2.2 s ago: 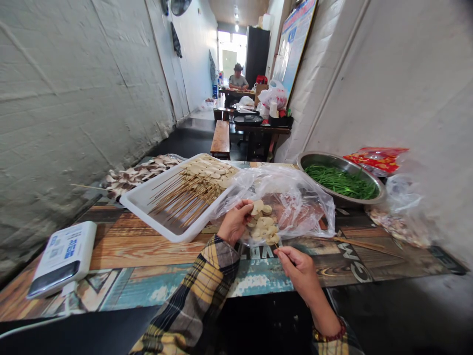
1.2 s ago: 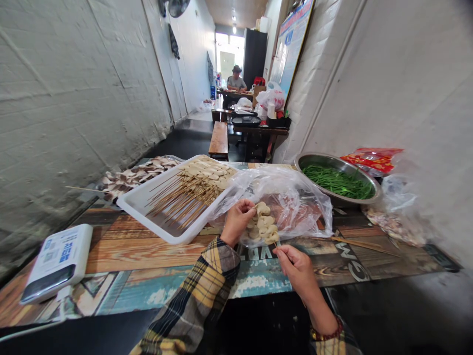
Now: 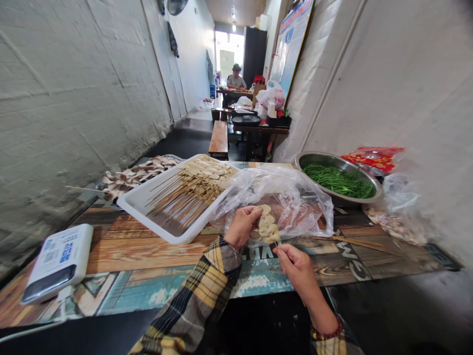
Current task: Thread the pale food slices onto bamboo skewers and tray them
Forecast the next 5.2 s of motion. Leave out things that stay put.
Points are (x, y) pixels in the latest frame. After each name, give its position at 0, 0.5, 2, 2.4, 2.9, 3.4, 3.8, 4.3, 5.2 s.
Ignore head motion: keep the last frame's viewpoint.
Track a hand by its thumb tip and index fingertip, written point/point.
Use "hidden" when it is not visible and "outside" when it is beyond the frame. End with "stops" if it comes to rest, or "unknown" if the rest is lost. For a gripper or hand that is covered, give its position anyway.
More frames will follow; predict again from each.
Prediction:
bamboo skewer loaded with pale slices: (271, 233) (273, 232) (277, 229) (279, 229) (280, 229) (280, 228) (280, 229) (272, 233) (291, 225)
left hand: (266, 209)/(268, 215) (265, 209)/(270, 212) (284, 226)/(279, 221) (287, 230)/(282, 222) (289, 233)/(286, 220) (286, 225)/(283, 219) (284, 222)/(282, 222) (265, 206)/(270, 209) (263, 206)/(265, 208)
right hand: (278, 250)/(273, 257) (280, 247)/(275, 253) (284, 243)/(277, 244) (284, 243)/(278, 245) (285, 242)/(280, 244) (284, 243)/(278, 244) (283, 244)/(277, 247) (279, 247)/(274, 253) (294, 242)/(287, 244)

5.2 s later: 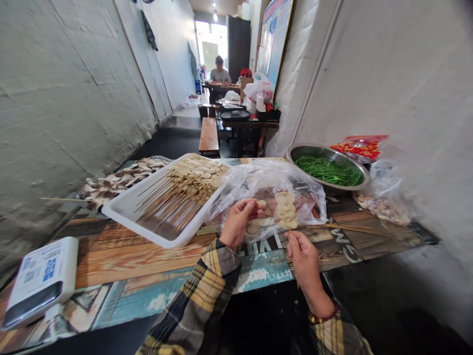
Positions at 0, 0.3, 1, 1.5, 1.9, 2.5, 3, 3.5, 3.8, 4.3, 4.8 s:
bamboo skewer loaded with pale slices: (287, 218) (289, 218) (288, 218) (277, 223) (281, 222) (279, 221) (279, 222) (270, 227) stops
pale round food slice: (261, 204) (244, 207) (250, 210) (250, 203) (244, 202) hidden hidden (250, 198) (251, 200) (253, 197) (255, 198)
left hand: (258, 202)/(259, 204) (245, 205)/(248, 203) (250, 208)/(247, 209) (256, 206)/(251, 200) (246, 203)/(243, 201) (260, 215)/(259, 214) (254, 209)/(256, 212) (250, 198)/(246, 196) (249, 199)/(245, 199) (252, 201)/(246, 200) (256, 200)/(251, 201)
right hand: (291, 235)/(284, 237) (293, 234)/(286, 237) (293, 235)/(285, 237) (284, 239)/(277, 243) (288, 237)/(280, 240) (285, 237)/(278, 240) (285, 238)/(277, 241) (279, 242)/(273, 249) stops

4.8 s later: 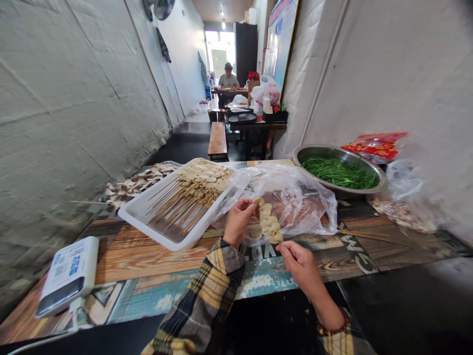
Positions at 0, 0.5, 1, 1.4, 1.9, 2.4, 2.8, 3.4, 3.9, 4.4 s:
left hand: (259, 204)/(255, 205) (259, 204)/(257, 205) (257, 204)/(256, 209) (258, 204)/(258, 210) (253, 201)/(261, 205) (258, 205)/(258, 209) (258, 204)/(258, 207) (258, 203)/(261, 207) (271, 214)/(269, 206) unknown

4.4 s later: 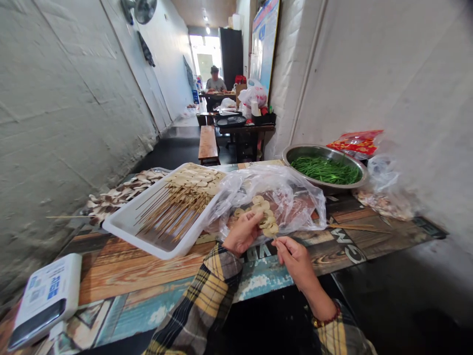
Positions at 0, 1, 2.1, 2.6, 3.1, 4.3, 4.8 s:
bamboo skewer loaded with pale slices: (268, 226) (268, 217) (270, 217) (268, 216) (267, 217) (259, 230) (244, 218)
right hand: (276, 242)/(271, 247) (277, 239)/(274, 245) (279, 238)/(275, 247) (277, 240)/(275, 248) (277, 240)/(274, 248) (272, 261)/(271, 262) (250, 249)/(253, 255)

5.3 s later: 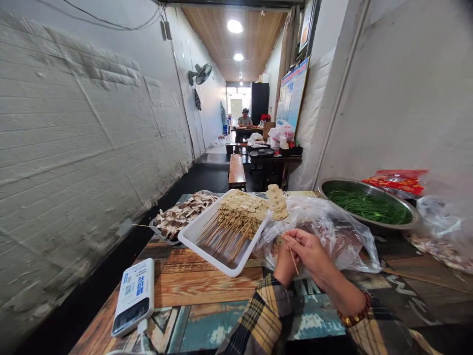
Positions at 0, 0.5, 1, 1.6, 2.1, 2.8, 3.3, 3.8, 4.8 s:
bamboo skewer loaded with pale slices: (279, 211) (289, 203) (293, 208) (281, 214) (276, 218) (260, 212) (260, 215) hidden hidden
left hand: (305, 241)/(306, 241) (255, 221)/(252, 220) (249, 222)/(247, 225) (244, 217)/(242, 224) (242, 215)/(239, 224) (242, 214)/(240, 222) (246, 221)/(243, 227) (262, 223)/(256, 224) (322, 309)/(325, 285)
right hand: (283, 235)/(283, 240) (291, 226)/(289, 232) (296, 230)/(293, 237) (283, 234)/(282, 241) (274, 235)/(275, 243) (250, 219)/(252, 228) (254, 238)/(255, 244) (336, 279)/(334, 288) (404, 282)/(392, 275)

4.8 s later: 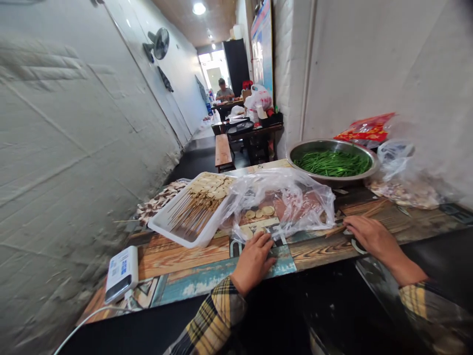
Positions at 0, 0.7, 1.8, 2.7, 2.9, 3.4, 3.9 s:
small bunch of bare bamboo skewers: (355, 226) (355, 226) (370, 210) (323, 237) (315, 239) (337, 212) (329, 211)
single bare bamboo skewer: hidden hidden hidden hidden hidden (220, 230) (273, 225)
left hand: (274, 262)/(277, 243) (250, 237)/(254, 235) (273, 229)/(276, 221) (275, 223)/(276, 225) (267, 225)/(267, 231) (208, 215)/(209, 222) (252, 220)/(255, 227)
right hand: (349, 228)/(342, 224) (355, 225)/(348, 215) (363, 211)/(354, 211) (312, 230)/(310, 234) (312, 231)/(309, 234) (321, 212)/(317, 212) (308, 235)/(302, 222)

